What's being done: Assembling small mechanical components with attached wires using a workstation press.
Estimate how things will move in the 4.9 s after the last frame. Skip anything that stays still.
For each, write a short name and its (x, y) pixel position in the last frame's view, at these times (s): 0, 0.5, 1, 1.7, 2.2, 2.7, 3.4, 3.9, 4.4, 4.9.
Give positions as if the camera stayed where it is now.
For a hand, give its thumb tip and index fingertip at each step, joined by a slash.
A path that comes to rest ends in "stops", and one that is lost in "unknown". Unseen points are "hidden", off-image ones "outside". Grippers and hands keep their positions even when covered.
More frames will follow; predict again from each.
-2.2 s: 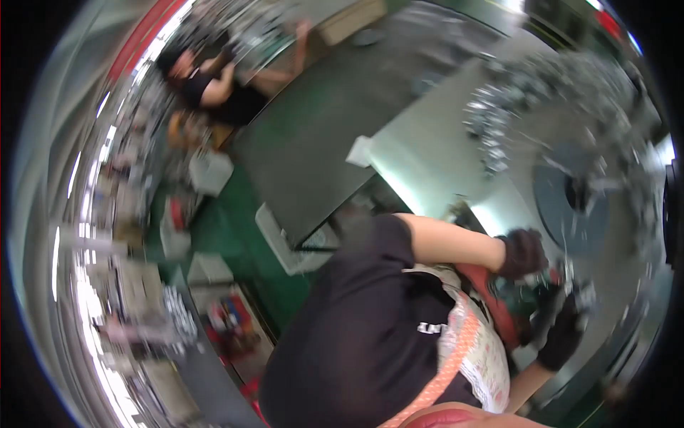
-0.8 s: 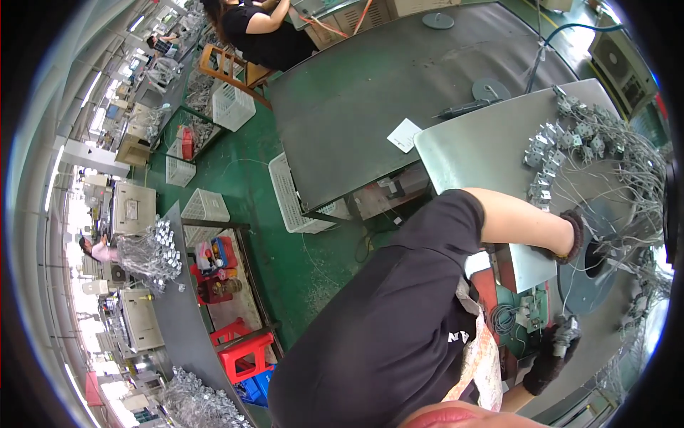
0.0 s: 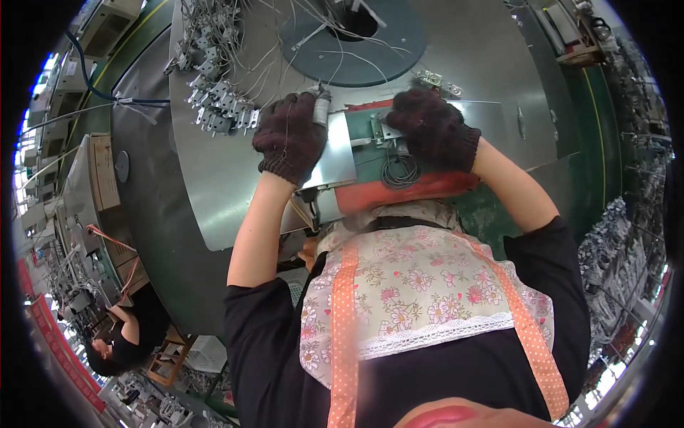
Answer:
metal thermostat with wire: (388, 129) (386, 129) (385, 122) (380, 120) (378, 120) (374, 120) (377, 118) (376, 117) (383, 119) (386, 117)
metal thermostat with wire: (449, 89) (449, 89) (449, 89) (449, 89) (439, 81) (431, 75) (437, 85) (437, 85) (412, 82) (430, 75)
metal thermostat with wire: (427, 79) (427, 79) (427, 79) (427, 79) (422, 85) (421, 68) (419, 46) (429, 92) stops
left hand: (325, 103)/(313, 103) (370, 127)/(365, 106) (393, 139)/(390, 119) (399, 145)/(386, 116) (394, 147)/(381, 116) (390, 147)/(380, 113) (395, 143)/(384, 111) (393, 144)/(381, 113) (391, 141)/(386, 115) (394, 137)/(392, 123)
right hand: (408, 135)/(394, 123) (400, 145)/(386, 111) (427, 110)/(410, 77) (455, 59)/(450, 39) (428, 101)/(421, 78) (441, 83)/(423, 67) (452, 66)/(450, 54) (459, 67)/(453, 58) (422, 88)/(414, 70) (428, 72)/(420, 53)

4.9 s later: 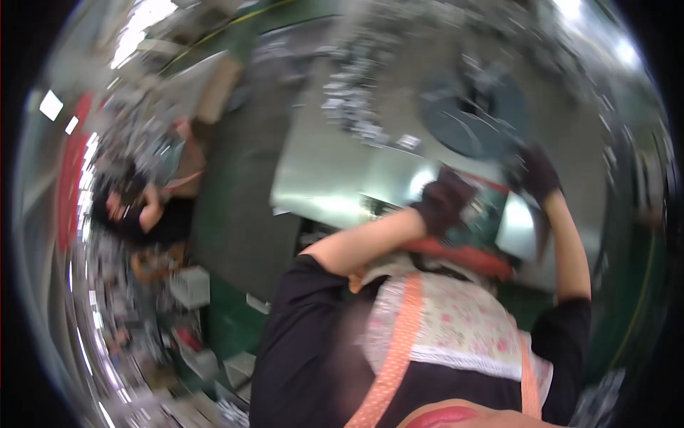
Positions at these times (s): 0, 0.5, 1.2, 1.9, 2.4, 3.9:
metal thermostat with wire: (515, 174) (528, 175) (530, 201) (549, 280) (522, 224) (506, 185)
left hand: (463, 207)/(467, 196) (486, 175)/(476, 169) (392, 138)/(399, 128) (418, 147)/(416, 143) (424, 154)/(419, 149) (427, 158)/(416, 155)
right hand: (514, 171)/(516, 152) (533, 178)/(527, 165) (527, 214)/(531, 189) (549, 259)/(556, 187) (555, 205)/(501, 174) (503, 195)/(507, 163)

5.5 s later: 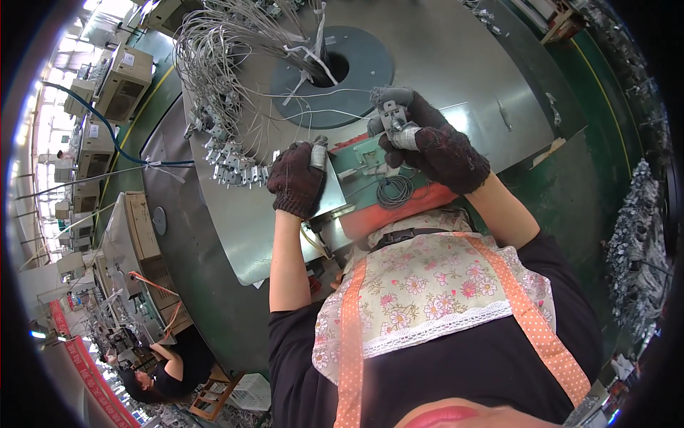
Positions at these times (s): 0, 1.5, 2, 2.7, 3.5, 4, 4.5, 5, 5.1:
metal thermostat with wire: (393, 117) (373, 157) (369, 153) (364, 146) (362, 150) (364, 147) stops
metal thermostat with wire: (409, 104) (409, 104) (409, 104) (448, 57) (493, 97) (434, 114) (440, 116) (436, 118) (446, 113)
left hand: (323, 147)/(313, 154) (331, 144)/(319, 139) (385, 167)/(383, 145) (383, 168)/(370, 144) (379, 168)/(368, 142) (383, 167)/(369, 142) (382, 164)/(369, 141) (387, 164)/(372, 139) (387, 164)/(372, 138)
right hand: (408, 136)/(382, 96) (392, 165)/(377, 147) (392, 169)/(365, 136) (451, 64)/(438, 53) (510, 79)/(459, 68) (438, 94)/(401, 96) (454, 122)/(408, 99) (446, 133)/(411, 101) (451, 125)/(425, 98)

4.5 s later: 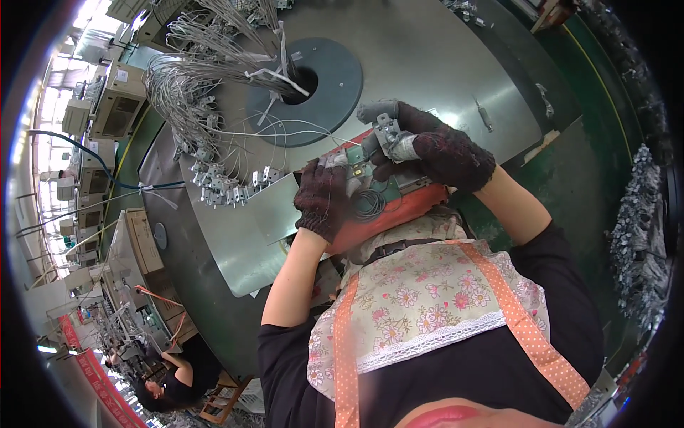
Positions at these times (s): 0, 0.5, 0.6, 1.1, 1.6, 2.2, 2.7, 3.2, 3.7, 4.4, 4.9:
metal thermostat with wire: (338, 163) (340, 161) (341, 161) (339, 150) (316, 159) (288, 170) stops
metal thermostat with wire: (390, 137) (388, 139) (403, 130) (379, 159) (347, 173) (343, 155) (350, 169) (347, 172) (343, 165) stops
tied bundle of wired thermostats: hidden hidden hidden hidden hidden hidden outside (250, 3) (407, 82) outside outside
left hand: (356, 179)/(342, 156) (361, 178)/(344, 154) (361, 178)/(344, 153) (346, 151)/(334, 136) (296, 151)/(290, 139) (352, 178)/(352, 172) (358, 182)/(348, 174) (361, 190)/(353, 170) (364, 186)/(349, 162) stops
right hand: (404, 143)/(364, 117) (399, 153)/(369, 119) (407, 143)/(385, 113) (394, 173)/(371, 146) (365, 174)/(352, 168) (360, 205)/(338, 179) outside outside outside (427, 85)/(415, 53) (445, 112)/(438, 90)

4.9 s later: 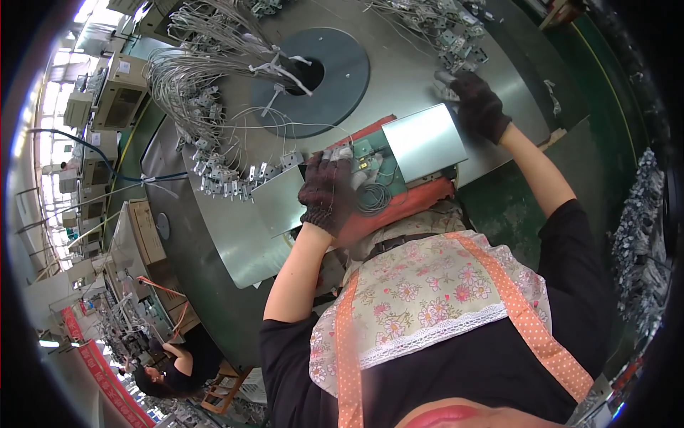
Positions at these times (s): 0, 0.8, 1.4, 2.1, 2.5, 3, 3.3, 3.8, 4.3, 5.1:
metal thermostat with wire: (342, 154) (323, 153) (309, 152) (309, 152) (309, 152) (309, 152) (309, 152) hidden hidden hidden
tied bundle of wired thermostats: (196, 118) (196, 118) (196, 118) (196, 118) (196, 118) (199, 115) (201, 108) (178, 129) (126, 216) (127, 210)
left hand: (363, 174)/(347, 149) (335, 135)/(321, 122) (230, 93)/(178, 59) (181, 123)/(166, 103) (188, 86)/(169, 44) (179, 82)/(186, 59) (182, 95)/(179, 85) (121, 110)/(126, 102) (48, 236)/(47, 228) (52, 243)/(41, 225)
right hand: (449, 103)/(441, 80) (484, 79)/(484, 53) (232, 13)/(196, 4) (158, 60)/(167, 54) (179, 44)/(169, 42) (196, 43)/(164, 42) (220, 51)/(163, 48) (193, 18)/(179, 17) (223, 13)/(189, 13) (203, 28)/(178, 32)

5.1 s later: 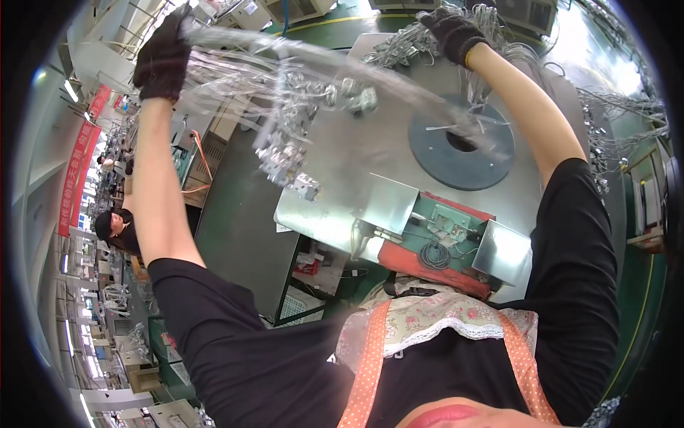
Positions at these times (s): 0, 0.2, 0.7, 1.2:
tied bundle of wired thermostats: (273, 80) (308, 66) (228, 162) (266, 156)
left hand: (194, 26)/(202, 5) outside (131, 86)/(136, 65) (196, 84)/(197, 61)
right hand: (442, 33)/(424, 15) (450, 35)/(433, 16) (450, 29)/(435, 11) (379, 89)/(372, 83)

